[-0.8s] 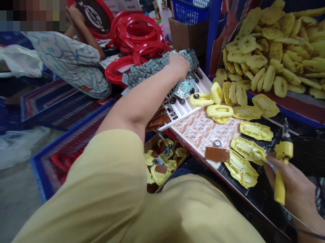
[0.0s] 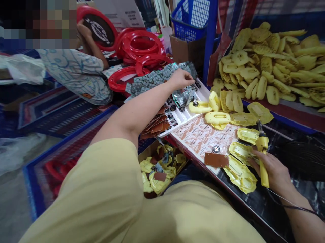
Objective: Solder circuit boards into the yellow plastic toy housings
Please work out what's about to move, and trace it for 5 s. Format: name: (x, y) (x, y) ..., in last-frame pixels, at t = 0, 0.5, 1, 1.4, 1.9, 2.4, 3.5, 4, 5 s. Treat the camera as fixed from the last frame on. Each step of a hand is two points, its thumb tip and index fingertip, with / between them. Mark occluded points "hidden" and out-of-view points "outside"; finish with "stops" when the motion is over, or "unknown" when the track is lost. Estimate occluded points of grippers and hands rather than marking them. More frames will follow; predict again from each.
yellow soldering gun: (263, 154) (264, 158) outside (293, 215) (299, 218) (313, 225) (294, 218) (297, 219) hidden
brown and green circuit board: (183, 95) (211, 104) hidden hidden hidden hidden hidden hidden (226, 153)
left hand: (194, 84)/(191, 84) (229, 93)/(229, 99) (242, 155)/(242, 157) (240, 155)/(241, 158) (242, 155)/(241, 158) (242, 155)/(241, 158) (237, 158)/(236, 159) (238, 158)/(236, 159) (233, 128)/(238, 130)
right hand: (252, 157)/(249, 153) (251, 163)/(251, 159) (317, 227)/outside (279, 210)/(289, 212) (276, 208)/(289, 216) (286, 211)/(299, 220) (273, 208)/(286, 218) (280, 211)/(293, 222) unknown

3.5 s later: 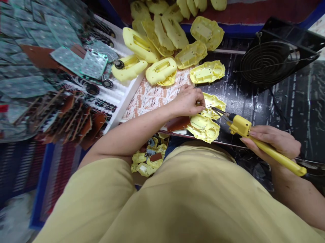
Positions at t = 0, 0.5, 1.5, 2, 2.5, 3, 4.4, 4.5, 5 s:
yellow soldering gun: (251, 135) (253, 135) hidden hidden hidden (231, 89) (252, 124) (251, 124) (257, 124)
brown and green circuit board: (94, 64) (94, 64) (94, 64) (89, 56) (92, 40) hidden (183, 85) stops
left hand: (200, 108)/(200, 109) (202, 107)/(201, 109) (181, 75)/(190, 74) (86, 42)/(77, 40) outside (205, 87)/(207, 87) (208, 92)/(212, 94) stops

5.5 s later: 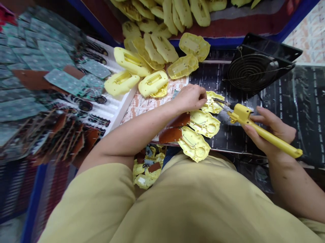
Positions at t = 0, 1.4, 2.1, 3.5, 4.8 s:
yellow soldering gun: (251, 123) (259, 122) (248, 121) (273, 127) hidden
yellow toy housing shell: (194, 144) (194, 144) (194, 144) (194, 144) (155, 151)
yellow toy housing shell: (204, 124) (204, 124) (204, 124) (204, 124) (150, 138)
yellow toy housing shell: (211, 102) (211, 102) (211, 102) (211, 102) (142, 132)
brown and green circuit board: (170, 135) (170, 135) (170, 135) (172, 139) (140, 146)
brown and green circuit board: (176, 95) (176, 95) (176, 95) (184, 111) hidden
left hand: (201, 100)/(204, 102) (201, 100)/(205, 101) (201, 101)/(205, 101) (177, 143)/(188, 111) (148, 151)/(152, 143)
right hand: (240, 124)/(249, 111) (254, 119)/(261, 113) (237, 127)/(243, 125) (270, 131)/(282, 121) unknown

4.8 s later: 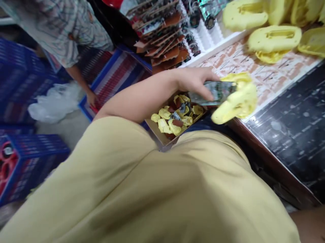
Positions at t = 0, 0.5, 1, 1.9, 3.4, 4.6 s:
yellow soldering gun: hidden hidden outside hidden (313, 174) outside
yellow toy housing shell: (234, 107) (208, 109) (299, 100) (280, 123) (270, 120) (270, 120)
yellow toy housing shell: (244, 91) (218, 102) (316, 93) (309, 101) stops
yellow toy housing shell: (236, 81) (202, 83) outside outside stops
brown and green circuit board: (211, 95) (187, 99) (293, 79) hidden (246, 90) (246, 90)
left hand: (212, 103)/(218, 101) (192, 109)/(195, 101) (277, 82)/(282, 83) (261, 118)/(263, 122) (264, 110)/(261, 114) (264, 110)/(259, 114)

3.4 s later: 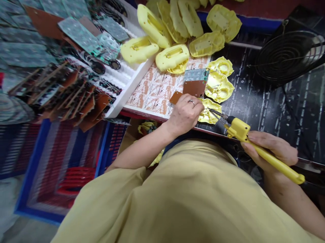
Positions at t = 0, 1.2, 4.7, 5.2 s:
yellow soldering gun: (249, 138) (268, 131) (306, 116) (263, 106)
yellow toy housing shell: (172, 57) (172, 57) (196, 76) (212, 105)
yellow toy housing shell: (177, 68) (177, 68) hidden (203, 85)
left hand: (199, 107)/(201, 110) (200, 107)/(201, 110) (200, 88)/(200, 71) (199, 73)/(202, 71)
right hand: (237, 139)/(245, 145) (257, 133)/(277, 120) (295, 118)/(324, 109) (240, 117)/(240, 114)

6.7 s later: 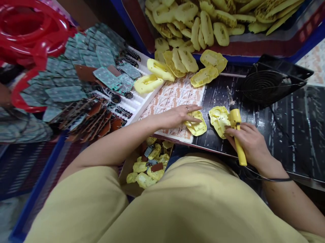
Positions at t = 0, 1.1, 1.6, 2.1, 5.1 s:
yellow soldering gun: (237, 127) (250, 127) (251, 126) (250, 128) (242, 118)
yellow toy housing shell: (221, 122) (218, 137) stops
yellow toy housing shell: (196, 122) (206, 117) stops
yellow toy housing shell: (149, 84) (159, 74) (179, 104) (185, 113) (201, 99)
yellow toy housing shell: (160, 70) (171, 71) (191, 83) (201, 99) (201, 99)
brown and green circuit board: (107, 78) (107, 78) (107, 78) (107, 78) (198, 123)
left hand: (182, 118)/(199, 124) (164, 78)/(165, 65) (180, 97)/(182, 95) (183, 103)/(193, 82) (208, 96)/(200, 100)
right hand: (225, 134)/(222, 134) (236, 132)/(233, 131) (237, 132)/(234, 130) (237, 131)/(233, 128) (223, 133)/(227, 124)

